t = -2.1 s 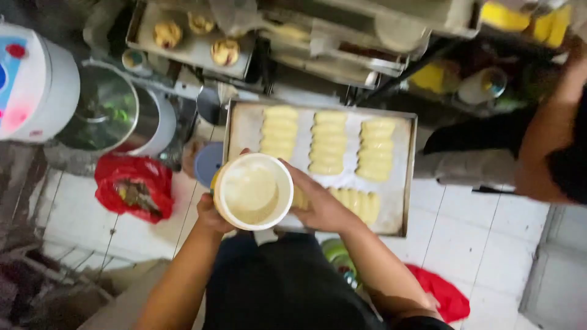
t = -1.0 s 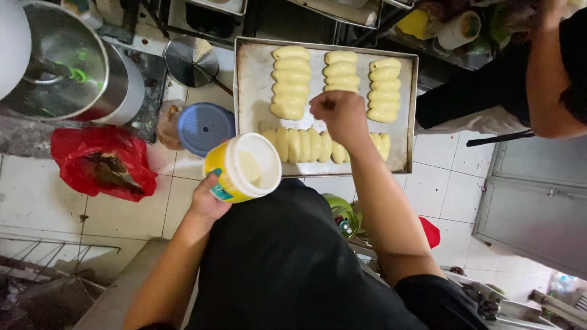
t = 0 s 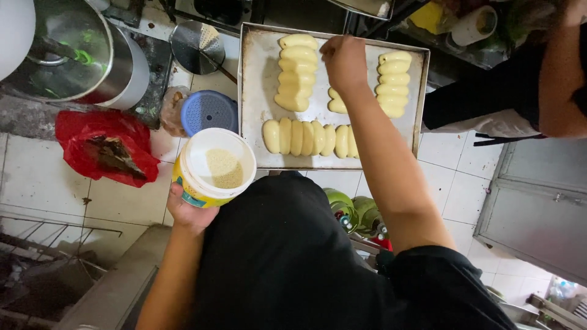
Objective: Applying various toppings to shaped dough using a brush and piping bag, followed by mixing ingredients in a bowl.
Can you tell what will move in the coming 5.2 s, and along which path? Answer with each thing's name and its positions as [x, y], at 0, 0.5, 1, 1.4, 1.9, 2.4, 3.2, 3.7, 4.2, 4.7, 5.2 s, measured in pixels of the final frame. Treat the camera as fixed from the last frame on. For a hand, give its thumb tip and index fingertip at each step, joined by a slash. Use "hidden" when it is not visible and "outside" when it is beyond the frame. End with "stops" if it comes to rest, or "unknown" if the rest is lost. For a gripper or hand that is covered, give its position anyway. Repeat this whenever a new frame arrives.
yellow and white plastic tub: [215, 168] [228, 161] [279, 159] [273, 156] [268, 153] [282, 152] [293, 153] [289, 153] [301, 144] [302, 143] [315, 70]
left hand: [175, 187]/[203, 148] [188, 176]/[214, 140] [252, 155]/[275, 139] [243, 151]/[265, 136] [237, 158]/[258, 135] [254, 154]/[270, 126] [265, 147]/[285, 138] [260, 155]/[280, 138] [271, 145]/[292, 124] [275, 143]/[296, 127] [247, 124]/[270, 109]
right hand: [334, 51]/[323, 50] [351, 32]/[338, 28] [284, 168]/[284, 168] [373, 105]/[372, 101] [413, 52]/[413, 48] [376, 82]/[359, 78] [421, 108]/[421, 102] [455, 86]/[462, 81] [478, 66]/[468, 51] [382, 92]/[374, 76] [342, 84]/[339, 87]

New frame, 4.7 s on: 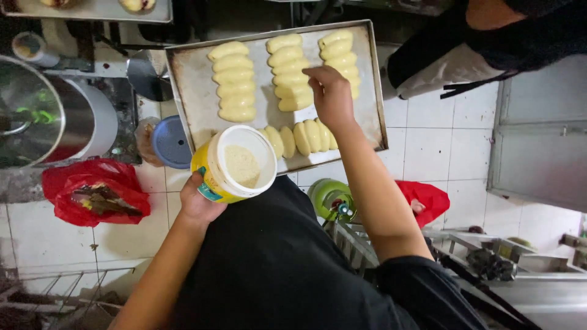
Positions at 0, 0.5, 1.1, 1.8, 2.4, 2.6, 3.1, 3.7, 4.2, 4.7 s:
yellow and white plastic tub: [235, 164] [234, 84] outside hidden hidden hidden hidden hidden hidden hidden
clear plastic piping bag: hidden outside outside outside [299, 75] [333, 110] [293, 137] [273, 127] [276, 130] [279, 135]
left hand: [201, 174]/[228, 149] [171, 161]/[196, 137] [152, 207]/[169, 175] [161, 236]/[169, 216] [163, 198]/[177, 184] [176, 198]/[185, 183] [167, 212]/[168, 203] [150, 245]/[144, 241] [166, 236]/[162, 230] [159, 241]/[155, 234]
right hand: [316, 86]/[301, 73] [266, 92]/[267, 93] outside outside [303, 71]/[291, 81] [326, 110]/[320, 123] [297, 132]/[285, 148] [273, 123]/[261, 139] [273, 127]/[260, 144] [274, 133]/[261, 150]

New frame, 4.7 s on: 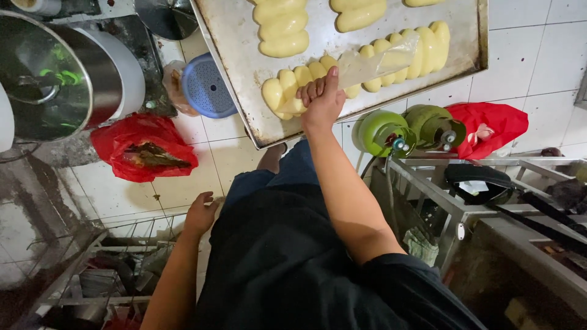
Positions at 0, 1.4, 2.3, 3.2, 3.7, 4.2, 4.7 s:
clear plastic piping bag: [349, 73] [379, 66] [461, 49] outside [542, 51] [503, 19] [516, 7]
left hand: [217, 201]/[211, 193] [220, 198]/[215, 191] [221, 194]/[216, 186] [249, 180]/[246, 183] [275, 175]/[264, 176] [273, 185]/[265, 189] [271, 188]/[266, 191]
right hand: [338, 70]/[322, 96] [369, 66]/[335, 81] [449, 37]/[421, 61] outside/[575, 72] [511, 45]/[481, 66] [475, 14]/[446, 45] [479, 2]/[453, 37]

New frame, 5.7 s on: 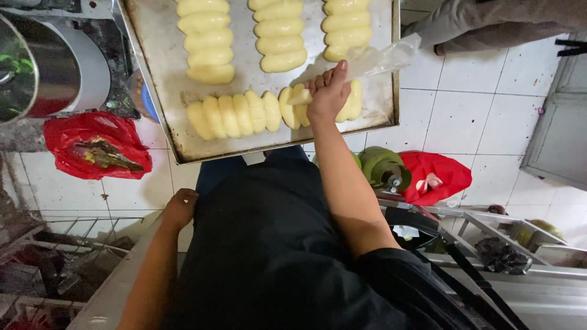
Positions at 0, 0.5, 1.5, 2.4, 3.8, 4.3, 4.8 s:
clear plastic piping bag: [353, 71] [439, 81] [390, 101] [441, 48] outside outside outside
left hand: [195, 193]/[193, 194] [192, 194]/[193, 193] [190, 184]/[188, 183] [195, 189]/[195, 189] [191, 227]/[194, 228] [172, 191]/[187, 187] [139, 89]/[151, 103]
right hand: [349, 63]/[331, 87] [439, 71]/[415, 88] [383, 91]/[359, 111] [443, 33]/[425, 33] outside [295, 82]/[290, 79] [319, 140]/[329, 145]

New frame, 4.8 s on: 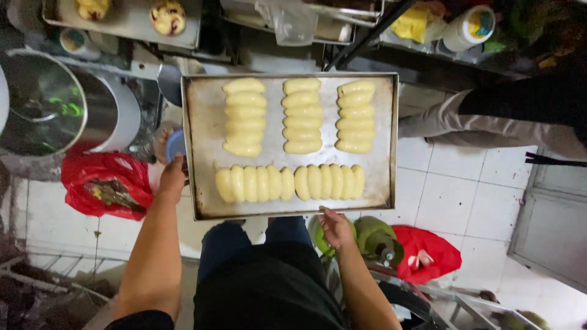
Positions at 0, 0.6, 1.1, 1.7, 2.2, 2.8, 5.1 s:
metal baking tray with shaped dough: [291, 145] [256, 175] [108, 235] outside [83, 209] [119, 115] hidden
left hand: [182, 153]/[185, 162] [150, 192]/[141, 178] [61, 296]/[66, 274] outside [139, 291]/[126, 276] [154, 198]/[151, 187] [280, 224]/[275, 211]
right hand: [324, 210]/[332, 216] [304, 233]/[311, 234] [220, 239]/[218, 226] [146, 206]/[143, 188] [187, 156]/[178, 138] [188, 90]/[196, 74] [301, 325]/[298, 321]

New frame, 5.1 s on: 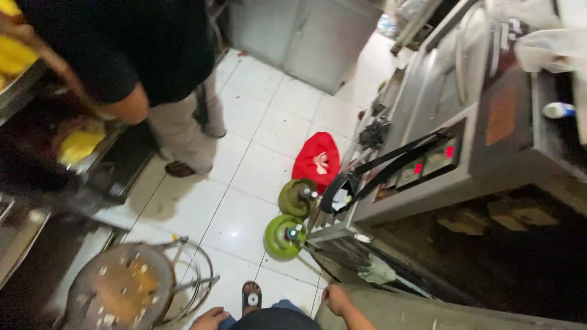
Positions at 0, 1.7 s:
left hand: [231, 307]/[222, 309] [236, 101]/[238, 107]
right hand: [330, 302]/[326, 305] [452, 75]/[456, 66]

